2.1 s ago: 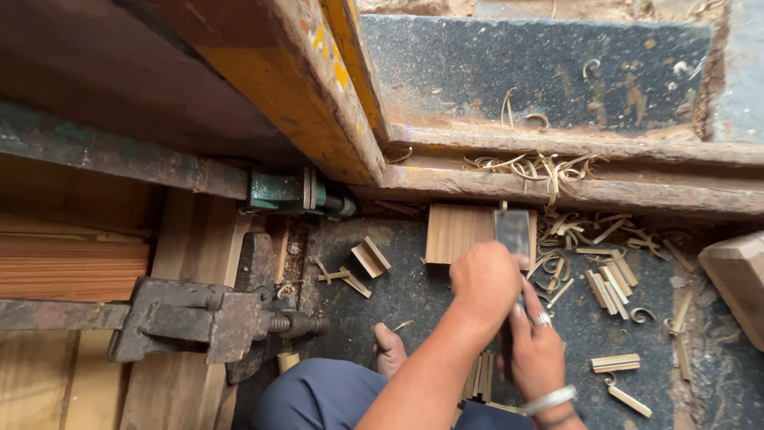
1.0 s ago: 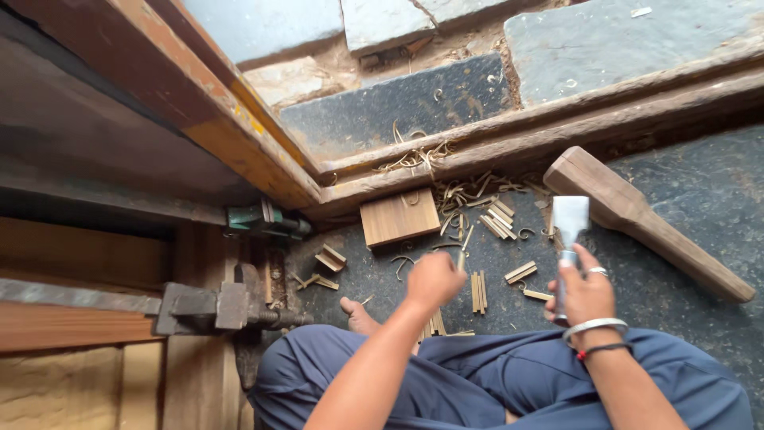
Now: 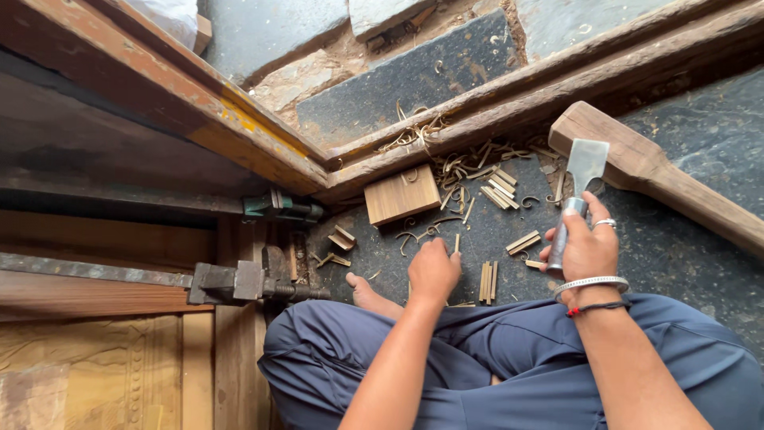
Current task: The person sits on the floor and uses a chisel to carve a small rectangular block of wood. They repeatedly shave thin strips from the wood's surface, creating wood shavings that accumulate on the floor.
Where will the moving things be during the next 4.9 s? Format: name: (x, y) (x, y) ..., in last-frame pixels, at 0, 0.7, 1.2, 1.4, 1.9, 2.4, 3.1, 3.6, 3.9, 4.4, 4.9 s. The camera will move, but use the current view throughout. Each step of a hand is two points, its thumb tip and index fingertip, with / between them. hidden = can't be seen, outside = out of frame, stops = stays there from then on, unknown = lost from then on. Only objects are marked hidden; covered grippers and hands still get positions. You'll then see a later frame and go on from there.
wide steel chisel with dark handle: (574, 203) (605, 203) (604, 201) (546, 204) (463, 202) (468, 225) (443, 257) (445, 256) (444, 237) (444, 220) (451, 253)
thin wooden strip: (456, 245) (467, 246) (477, 247) stops
thin wooden strip: (501, 191) (507, 193) (476, 190) (396, 194) (405, 194) (399, 185) stops
left hand: (457, 253)/(443, 252) (503, 210)/(514, 203) (486, 196)/(483, 186) (403, 198)/(402, 195) (413, 191)/(409, 192) (408, 176)/(409, 193) (444, 239)/(437, 261) (447, 240)/(442, 256) (449, 222)/(446, 238) (446, 202)/(444, 222) (453, 235)/(447, 250)
right hand: (570, 213)/(582, 191) (597, 211)/(615, 192) (591, 212)/(613, 190) (536, 229)/(549, 195) (466, 235)/(472, 207) (466, 247)/(480, 221) (448, 277)/(454, 261) (451, 275)/(454, 258) (446, 247)/(447, 234) (446, 228)/(445, 213) (454, 261)/(453, 247)

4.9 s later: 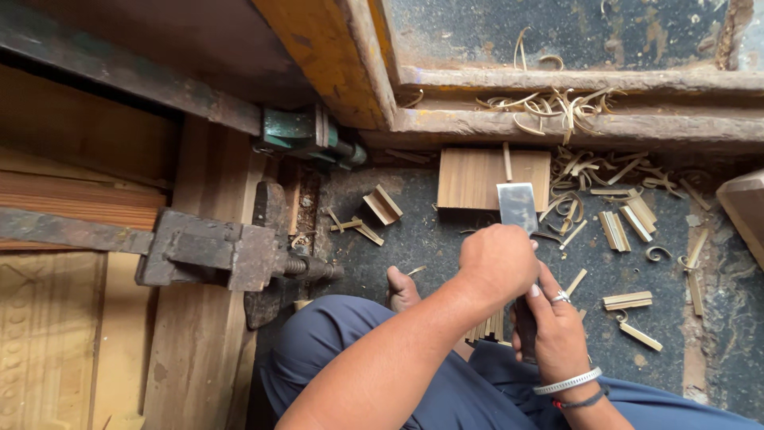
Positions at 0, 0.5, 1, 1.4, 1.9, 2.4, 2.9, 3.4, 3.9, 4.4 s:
wide steel chisel with dark handle: (523, 269) (514, 264) (511, 263) (514, 263) (510, 233) (527, 231) (565, 257) (575, 265) (550, 269) (511, 273)
left hand: (537, 249)/(517, 260) (530, 249)/(509, 258) (526, 246)/(505, 257) (530, 248)/(509, 259) (525, 212)/(509, 227) (508, 179)/(485, 189) (508, 164)/(494, 168) (507, 176)/(495, 180) (516, 173)/(493, 183) (522, 240)/(499, 256)
right hand: (531, 285)/(524, 258) (526, 282)/(517, 257) (523, 283)/(515, 257) (522, 283)/(518, 260) (520, 250)/(517, 226) (536, 242)/(535, 214) (567, 281)/(572, 252) (576, 284)/(585, 259) (551, 287)/(558, 264) (521, 289)/(517, 265)

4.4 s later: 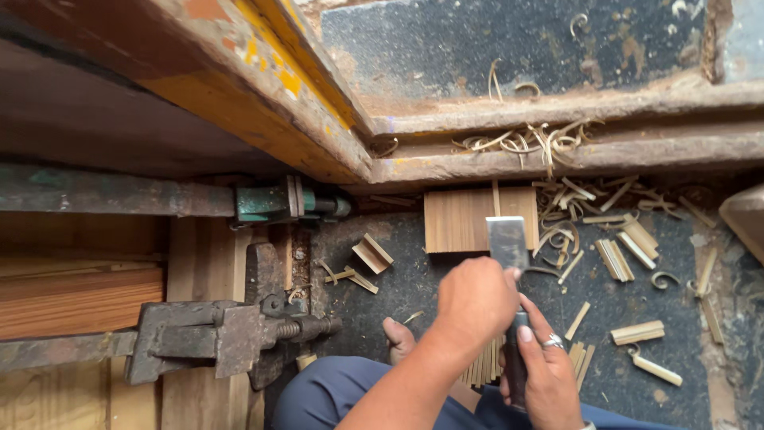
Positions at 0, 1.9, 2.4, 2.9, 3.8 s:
wide steel chisel with dark handle: (512, 308) (540, 269) (545, 262) (550, 256) (508, 288)
thin wooden strip: (497, 198) (499, 197) (494, 181) (496, 185) (500, 194)
left hand: (518, 274)/(497, 291) (508, 219)/(490, 226) (499, 187)/(482, 188) (504, 177)/(481, 194) (518, 256)/(502, 270)
right hand: (523, 325)/(518, 298) (552, 288)/(549, 266) unknown

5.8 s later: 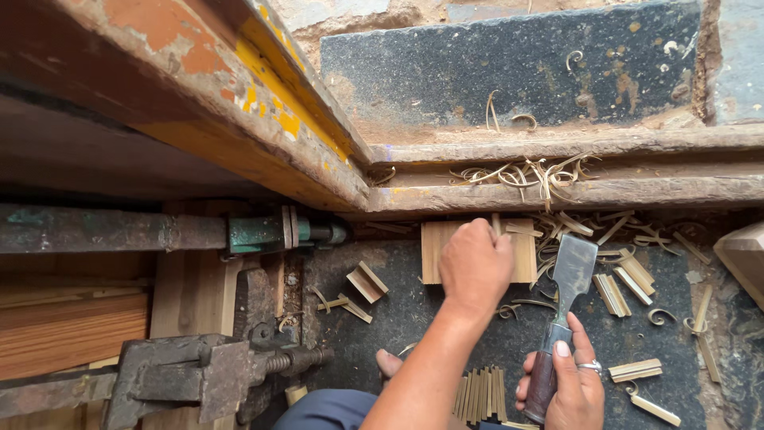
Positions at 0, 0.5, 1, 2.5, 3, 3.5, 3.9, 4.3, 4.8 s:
wide steel chisel with dark handle: (559, 326) (555, 327) (519, 345) (531, 336) (513, 321) (533, 292) (640, 325) (703, 372) (660, 355)
rectangular wooden block: (479, 252) (479, 252) (479, 252) (479, 252) (479, 252) (479, 252) (479, 252) (487, 242) (495, 279)
left hand: (508, 235)/(490, 244) (508, 233)/(482, 246) (525, 311)/(499, 336) (542, 327)/(529, 319) (519, 306)/(514, 301) (535, 266)/(536, 266) (501, 205)/(502, 200) (469, 220)/(467, 211) (474, 222)/(480, 216)
right hand: (562, 345)/(570, 317) (554, 347)/(564, 317) (527, 364)/(521, 329) (543, 347)/(530, 320) (525, 332)/(514, 325) (538, 302)/(524, 295) (657, 343)/(651, 310) (698, 389)/(712, 353) (662, 370)/(668, 339)

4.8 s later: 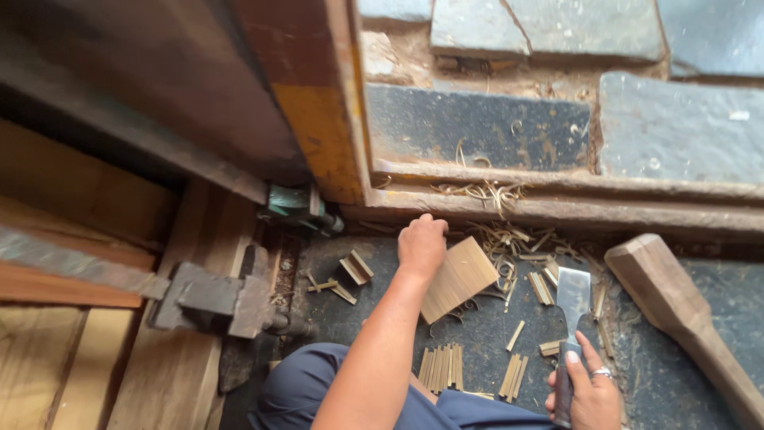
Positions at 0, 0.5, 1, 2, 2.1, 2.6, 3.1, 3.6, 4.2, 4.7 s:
wide steel chisel with dark handle: (571, 343) (564, 341) (560, 334) (555, 333) (553, 333) (558, 338) (562, 342) (596, 337) (660, 363) (669, 371)
rectangular wooden block: (455, 278) (450, 279) (444, 268) (452, 249) (462, 245) stops
thin wooden strip: hidden hidden (474, 319) (446, 244) (454, 237) (496, 239) (469, 248) (500, 302) (517, 323) (511, 324)
left hand: (442, 232)/(446, 230) (415, 229)/(416, 223) (451, 321)/(456, 311) (436, 243)/(428, 237) (442, 239)/(434, 234) (471, 258)/(498, 235) (461, 274)/(467, 248) (479, 315)/(493, 300) (506, 318)/(487, 316) (497, 323)/(485, 315)
right hand: (571, 352)/(575, 333) (566, 355)/(568, 333) (561, 344)/(563, 321) (554, 344)/(558, 323) (554, 345)/(558, 325) (558, 350)/(562, 330) (562, 354)/(566, 334) (594, 352)/(600, 327) (660, 381)/(661, 352) (674, 385)/(670, 361)

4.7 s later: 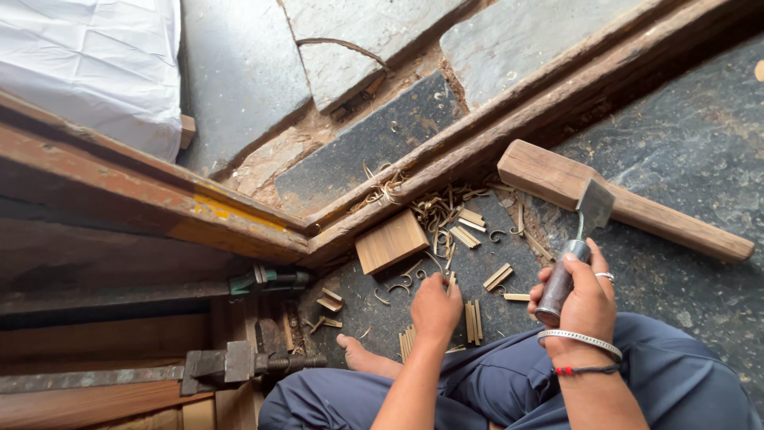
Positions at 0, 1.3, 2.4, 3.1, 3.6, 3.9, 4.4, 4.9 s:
wide steel chisel with dark handle: (577, 247) (495, 264) (429, 294) (430, 301) (429, 300) (429, 300) (429, 300) (437, 296)
thin pale wooden strip: (472, 225) (394, 255) (379, 235) stops
left hand: (455, 285)/(446, 283) (393, 242)/(387, 250) (412, 265)/(416, 282) (426, 277)/(425, 297) (425, 277)/(425, 299) (426, 276)/(425, 299) (426, 277)/(425, 298) (428, 272)/(431, 291)
right hand: (571, 259)/(587, 236) (485, 286)/(502, 257) (428, 305)/(428, 284) (428, 314)/(429, 292) (431, 314)/(434, 294) (428, 313)/(432, 291) (428, 315)/(433, 293) (446, 313)/(448, 290)

